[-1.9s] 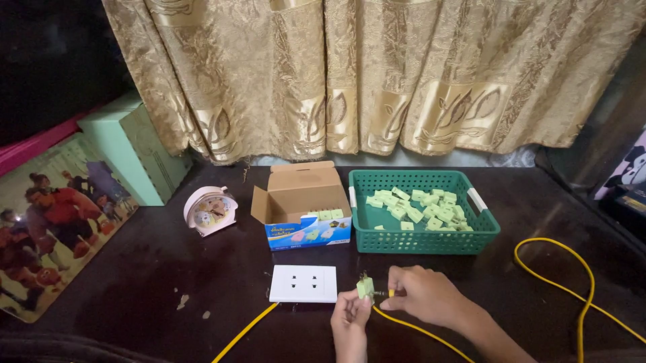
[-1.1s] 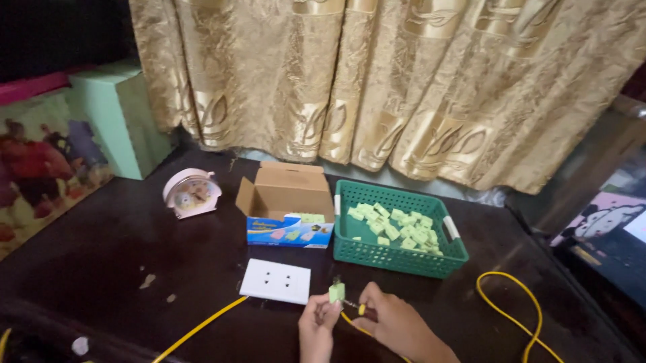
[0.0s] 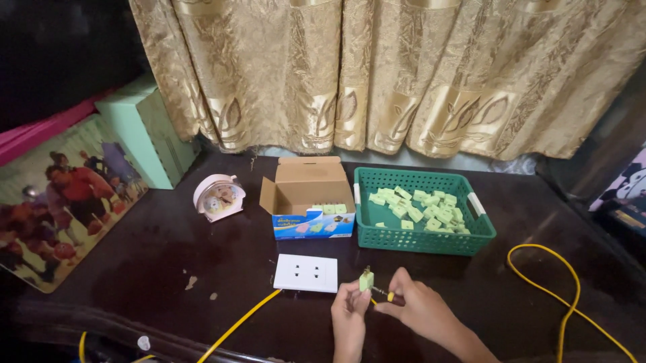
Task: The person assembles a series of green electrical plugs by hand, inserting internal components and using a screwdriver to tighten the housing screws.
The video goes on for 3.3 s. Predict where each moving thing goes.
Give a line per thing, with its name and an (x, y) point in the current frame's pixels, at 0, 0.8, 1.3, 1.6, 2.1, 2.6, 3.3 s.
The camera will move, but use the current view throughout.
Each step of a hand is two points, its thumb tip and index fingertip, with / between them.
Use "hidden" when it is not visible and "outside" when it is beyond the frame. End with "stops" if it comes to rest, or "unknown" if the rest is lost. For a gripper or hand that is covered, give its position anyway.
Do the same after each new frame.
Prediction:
green plug with yellow cord: (366, 281) (359, 288) (360, 293) (361, 292) (364, 292) (362, 291) (357, 300)
screwdriver with brown and yellow handle: (394, 297) (384, 301) (386, 308) (389, 308) (388, 310) (385, 310) (429, 280)
left hand: (368, 290)/(367, 287) (362, 298)/(360, 293) (363, 301)/(361, 299) (363, 302)/(363, 298) (365, 300)/(365, 297) (361, 301)/(363, 293) (354, 302)/(358, 291)
right hand: (376, 309)/(396, 295) (375, 298)/(392, 312) (374, 309)/(391, 314) (372, 319)/(390, 307) (373, 309)/(383, 318) (376, 307)/(389, 324) (423, 283)/(425, 276)

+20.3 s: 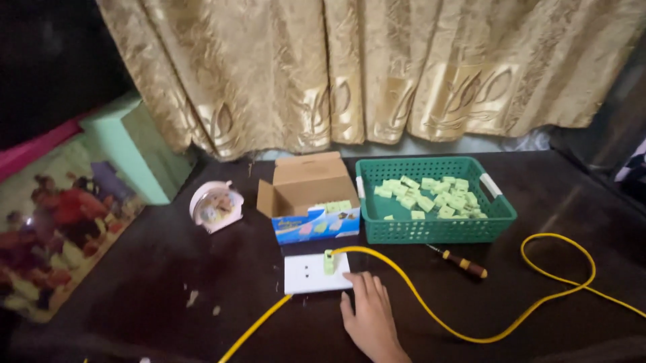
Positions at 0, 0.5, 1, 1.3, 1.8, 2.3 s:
right hand: (345, 296)/(344, 277) (346, 295)/(344, 277) (344, 284)/(346, 269) (328, 276)/(336, 262) (328, 282)/(334, 266) (322, 283)/(330, 272)

